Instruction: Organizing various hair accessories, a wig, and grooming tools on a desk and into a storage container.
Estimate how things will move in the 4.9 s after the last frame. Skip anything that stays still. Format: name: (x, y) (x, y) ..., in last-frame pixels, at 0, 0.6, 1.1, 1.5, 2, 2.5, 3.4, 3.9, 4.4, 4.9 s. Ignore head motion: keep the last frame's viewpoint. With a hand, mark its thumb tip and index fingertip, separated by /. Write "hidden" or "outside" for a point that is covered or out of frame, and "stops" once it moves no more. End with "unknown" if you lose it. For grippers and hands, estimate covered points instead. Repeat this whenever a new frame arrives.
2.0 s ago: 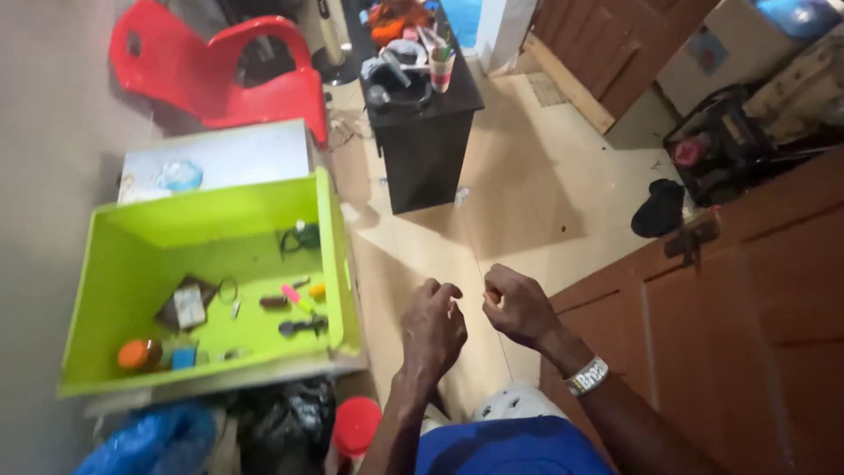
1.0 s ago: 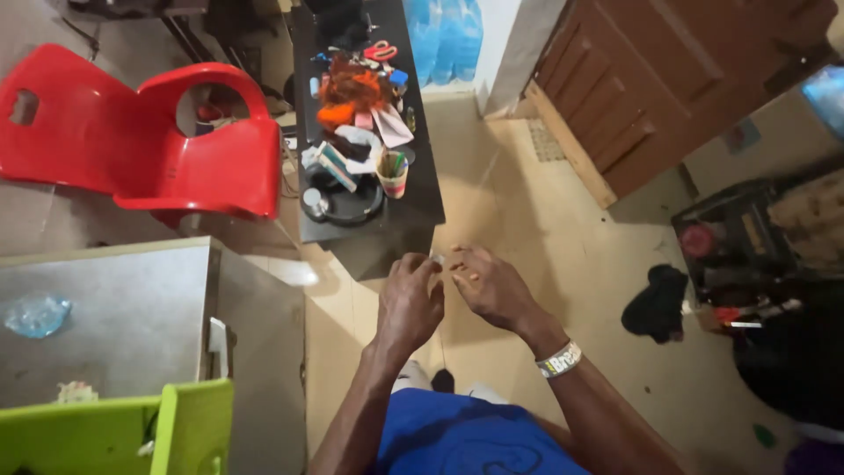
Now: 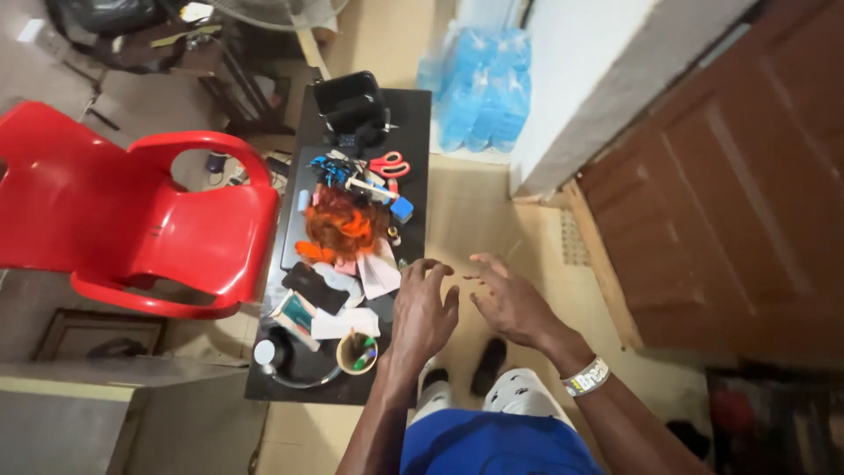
orange and brown wig: (343, 224) (343, 224) (335, 228) (328, 234) (342, 203) (343, 155) (349, 166) (360, 171) (358, 157) (370, 179)
black rectangular plastic container: (350, 102) (350, 102) (350, 102) (350, 102) (350, 102) (350, 102) (350, 102) (351, 90) (338, 92) (324, 145)
left hand: (453, 291)/(447, 271) (459, 208)/(445, 197) (397, 213)/(335, 197) (358, 217)/(326, 197) (346, 189)/(330, 185) (343, 142)/(327, 134) (348, 175)/(323, 167) (366, 176)/(330, 185) (373, 149)/(329, 164) (368, 182)/(346, 196)
right hand: (474, 300)/(469, 272) (472, 189)/(460, 181) (415, 187)/(400, 182) (379, 154)/(367, 159) (346, 133)/(337, 139) (368, 148)/(304, 155) (358, 148)/(338, 160) (370, 108)/(362, 100) (363, 101)/(361, 99) (360, 139)/(351, 140)

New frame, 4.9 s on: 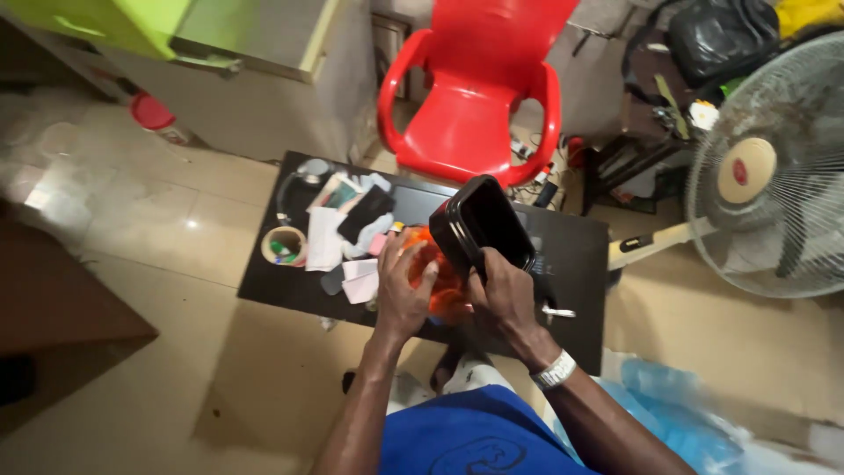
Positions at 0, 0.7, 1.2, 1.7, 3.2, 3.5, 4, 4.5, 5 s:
orange and brown wig: (433, 270) (350, 273) (350, 273) hidden hidden hidden hidden hidden hidden
black rectangular plastic container: (483, 228) (210, 295) (109, 276) outside outside outside outside outside outside
left hand: (433, 268)/(421, 242) (142, 319)/(138, 286) (29, 306)/(4, 287) outside outside outside outside outside outside
right hand: (473, 268)/(475, 257) (166, 288)/(162, 251) (70, 255)/(67, 237) outside outside outside outside outside outside

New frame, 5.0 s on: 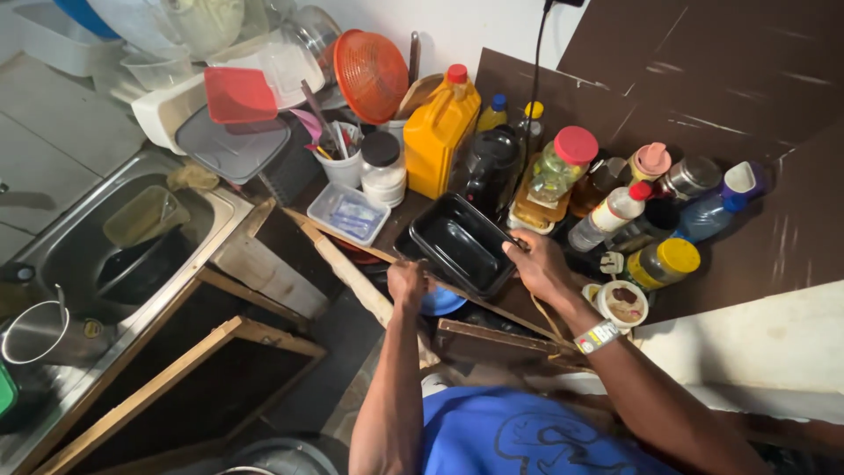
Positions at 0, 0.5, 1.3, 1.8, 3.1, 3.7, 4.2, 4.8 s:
black rectangular plastic container: (463, 244) (443, 224) (423, 226) (413, 227) (408, 223) (404, 214) (379, 234) (379, 234)
left hand: (422, 260)/(420, 268) (428, 255)/(427, 260) (417, 261)/(418, 261) (405, 258)/(412, 259) (399, 239)/(393, 255) (406, 231)/(405, 247) (428, 283)/(428, 284) (549, 393)/(552, 369)
right hand: (505, 245)/(505, 238) (478, 221)/(478, 214) (460, 226)/(461, 225) (454, 225)/(455, 224) (457, 240)/(449, 237) (453, 242)/(463, 235) (473, 281)/(483, 269) (577, 397)/(577, 375)

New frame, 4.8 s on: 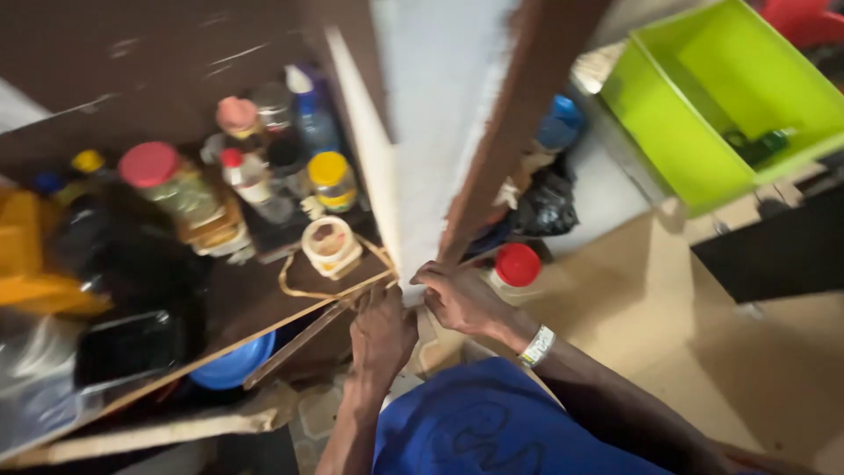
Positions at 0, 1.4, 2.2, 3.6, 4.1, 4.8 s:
left hand: (410, 313)/(398, 293) outside outside outside outside outside
right hand: (428, 297)/(416, 282) outside outside outside outside outside

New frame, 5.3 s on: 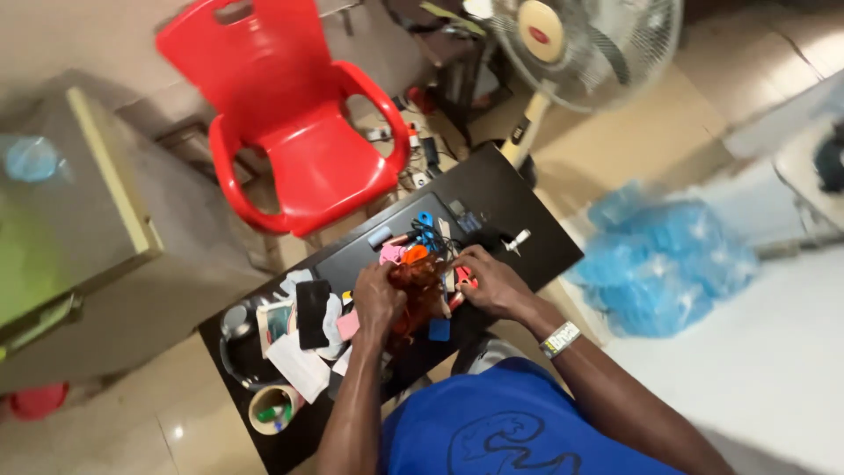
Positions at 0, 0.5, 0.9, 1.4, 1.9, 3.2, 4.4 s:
orange and brown wig: (413, 288) (417, 270) (428, 243) (445, 208) (460, 194) (451, 198) (426, 255)
left hand: (394, 290)/(395, 266) (406, 274)/(394, 254) (395, 289)/(380, 270) (416, 286)/(421, 276) (416, 277)/(417, 282) (368, 272)/(376, 273) (462, 266)/(443, 246)
right hand: (465, 289)/(454, 266) (438, 303)/(409, 287) (433, 240)/(415, 241) (451, 201)/(431, 214) (464, 187)/(442, 203) (446, 195)/(429, 201) (431, 266)/(409, 260)

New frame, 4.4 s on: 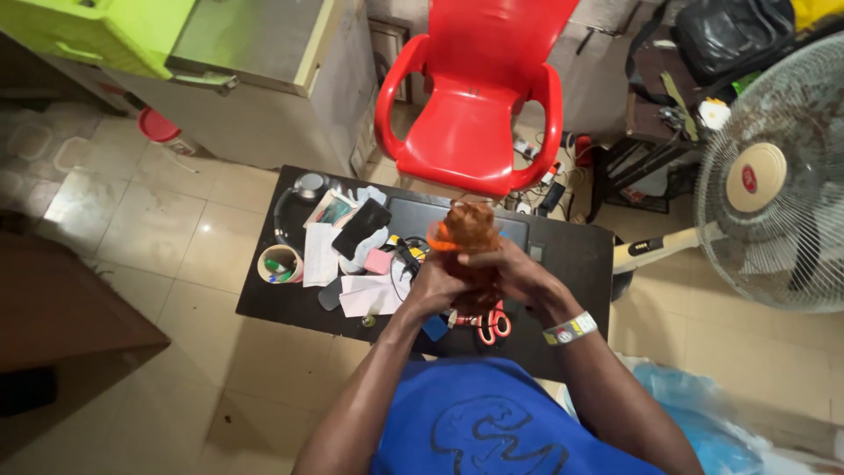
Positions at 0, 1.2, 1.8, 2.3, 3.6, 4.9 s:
orange and brown wig: (467, 251) (266, 313) (156, 324) (230, 281) (354, 240) outside
left hand: (484, 282)/(485, 256) (284, 344)/(276, 293) (178, 339)/(180, 313) (202, 300)/(230, 277) (342, 254)/(368, 242) outside
right hand: (464, 259)/(453, 240) (260, 298)/(257, 267) (153, 344)/(178, 274) (324, 316)/(328, 303) (430, 192)/(418, 203) (15, 154)/(17, 129)

